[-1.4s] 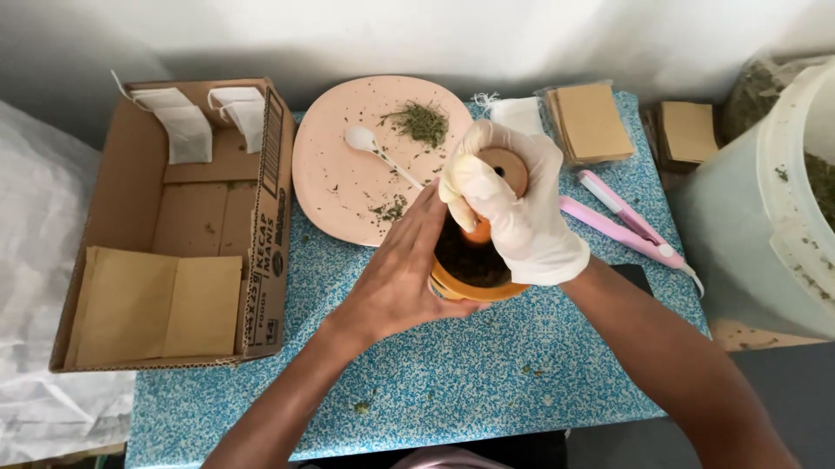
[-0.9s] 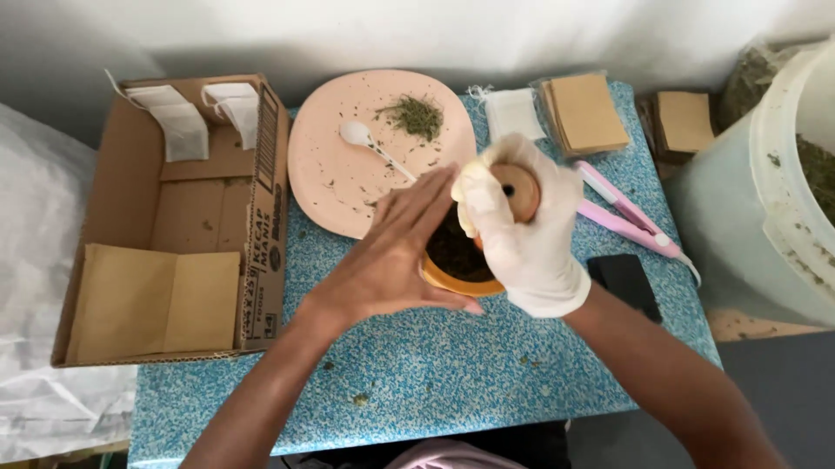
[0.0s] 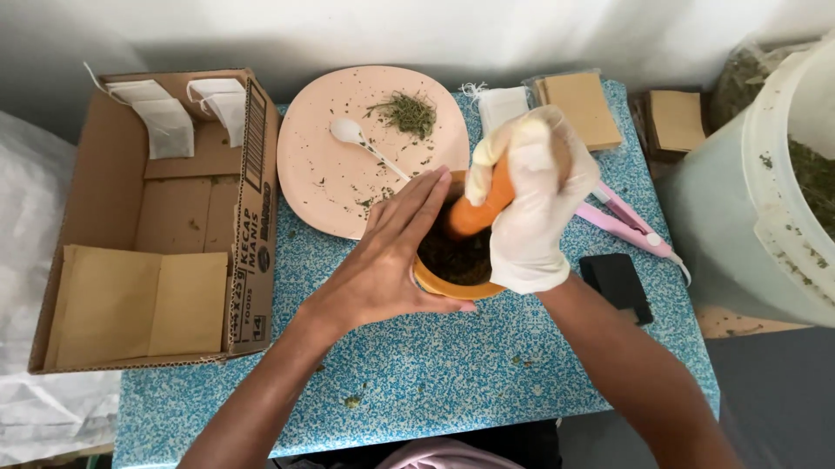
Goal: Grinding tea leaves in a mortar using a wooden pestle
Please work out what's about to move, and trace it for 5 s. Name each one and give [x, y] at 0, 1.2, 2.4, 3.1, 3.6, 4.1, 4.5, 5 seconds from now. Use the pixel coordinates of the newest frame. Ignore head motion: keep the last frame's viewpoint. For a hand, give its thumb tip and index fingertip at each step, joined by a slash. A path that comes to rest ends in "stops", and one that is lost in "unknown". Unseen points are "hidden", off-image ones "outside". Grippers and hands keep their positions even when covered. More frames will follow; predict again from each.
orange wooden pestle: [501, 189] [488, 207] [443, 192] [485, 196] [517, 212] [488, 190] [510, 193] [482, 204]
left hand: [468, 316]/[444, 176] [465, 315]/[444, 179] [476, 317]/[452, 210] [466, 316]/[439, 180] [466, 314]/[438, 175] [485, 315]/[432, 182] [450, 320]/[438, 165] [460, 321]/[438, 183]
right hand: [524, 126]/[489, 160] [466, 133]/[464, 186] [377, 190]/[400, 207] [458, 144]/[464, 179] [500, 159]/[495, 175] [533, 94]/[495, 140] [546, 92]/[515, 139] [491, 102]/[479, 164]

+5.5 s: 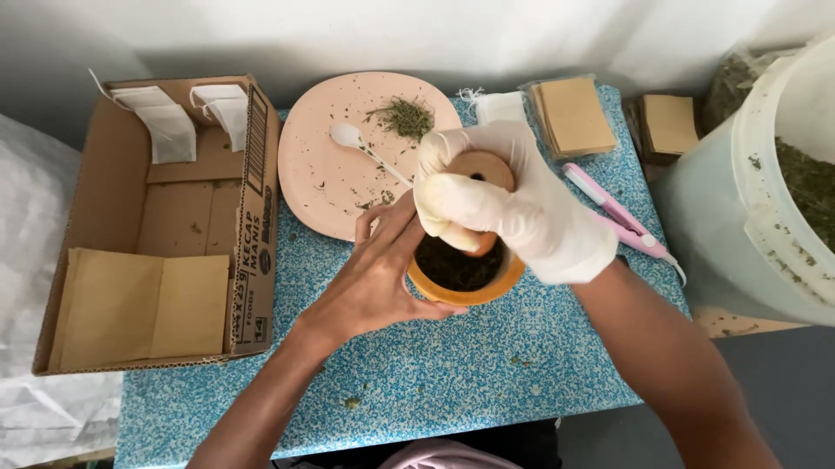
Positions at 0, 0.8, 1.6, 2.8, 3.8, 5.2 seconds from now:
orange wooden pestle: [479, 203] [458, 189] [480, 194] [495, 209] [492, 186] [505, 215]
left hand: [457, 319]/[443, 205] [465, 315]/[432, 197] [463, 314]/[431, 188] stops
right hand: [419, 190]/[461, 215] [417, 147]/[431, 183] [495, 132]/[459, 174] [506, 117]/[488, 176] [503, 84]/[487, 144] [501, 160]/[489, 206]

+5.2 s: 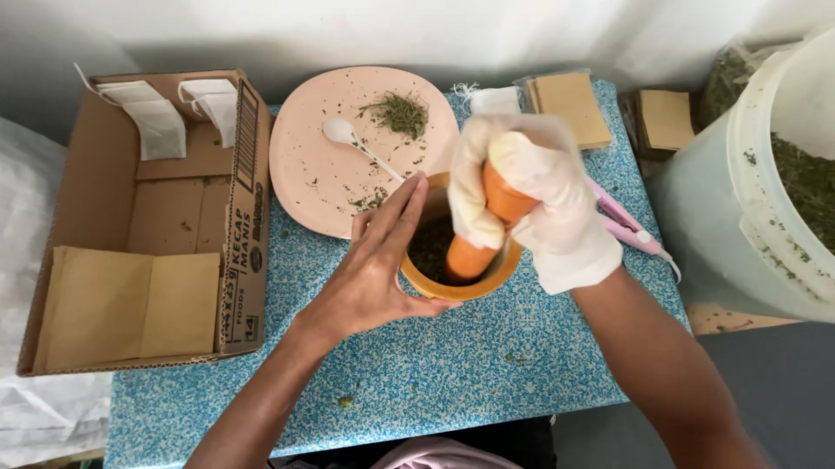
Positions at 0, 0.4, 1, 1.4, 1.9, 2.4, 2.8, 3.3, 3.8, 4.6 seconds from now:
orange wooden pestle: [494, 211] [458, 206] [479, 211] [449, 199] [494, 215] [458, 199] [504, 207] [441, 176] [436, 168] [452, 190]
left hand: [450, 314]/[422, 183] [457, 309]/[429, 194] [454, 313]/[422, 183] [454, 313]/[434, 201] [449, 313]/[419, 183] [455, 312]/[429, 196] [452, 313]/[420, 183] [453, 313]/[424, 202] [455, 313]/[423, 197] [461, 316]/[422, 188]
right hand: [489, 154]/[478, 201] [440, 154]/[436, 199] [453, 152]/[460, 207] [420, 145]/[417, 191] [472, 171]/[466, 214] [440, 170]/[434, 188] [511, 178]/[488, 197] [387, 145]/[418, 179] [384, 142]/[411, 179] [460, 128]/[426, 181]

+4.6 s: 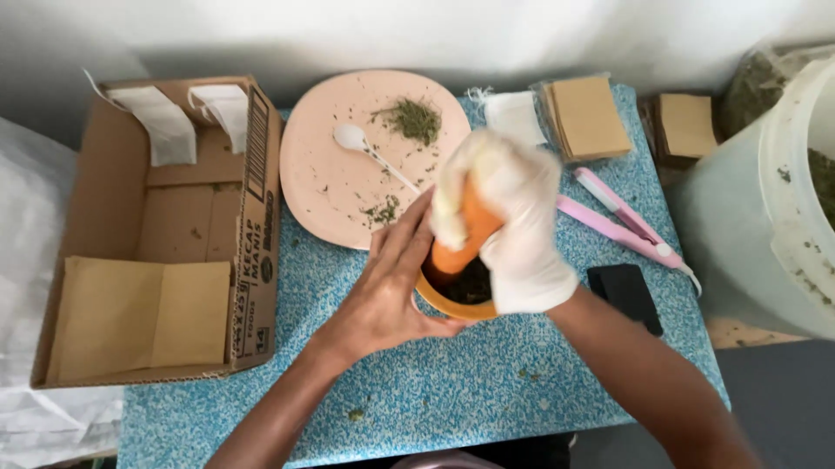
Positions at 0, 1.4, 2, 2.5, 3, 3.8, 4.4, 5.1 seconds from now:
orange wooden pestle: [474, 215] [486, 191] [499, 205] [492, 205] [521, 223] [474, 236] [494, 242] [496, 259]
left hand: [473, 329]/[435, 201] [465, 329]/[423, 195] [469, 327]/[423, 190] [471, 329]/[427, 194] [469, 353]/[417, 201] [451, 339]/[423, 192] [453, 343]/[449, 191] [459, 344]/[446, 201]
right hand: [484, 153]/[444, 202] [462, 99]/[464, 157] [539, 132]/[499, 164] [485, 108]/[478, 155] [505, 163]/[487, 192] [462, 195]/[455, 203] [519, 171]/[503, 208] [454, 219]/[466, 236]

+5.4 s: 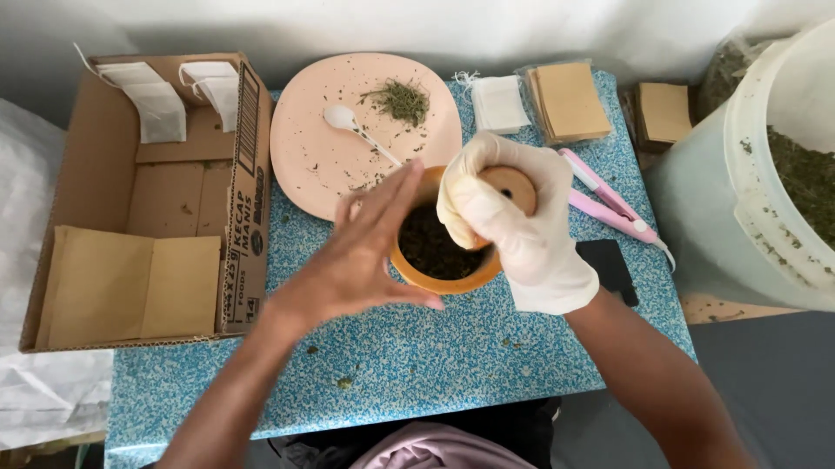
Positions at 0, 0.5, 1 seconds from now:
orange wooden pestle: [492, 211] [453, 197] [476, 208]
left hand: [442, 319]/[415, 161] [436, 312]/[431, 169] [432, 312]/[422, 167]
right hand: [448, 176]/[468, 202] [450, 134]/[443, 171] [464, 180]/[447, 200]

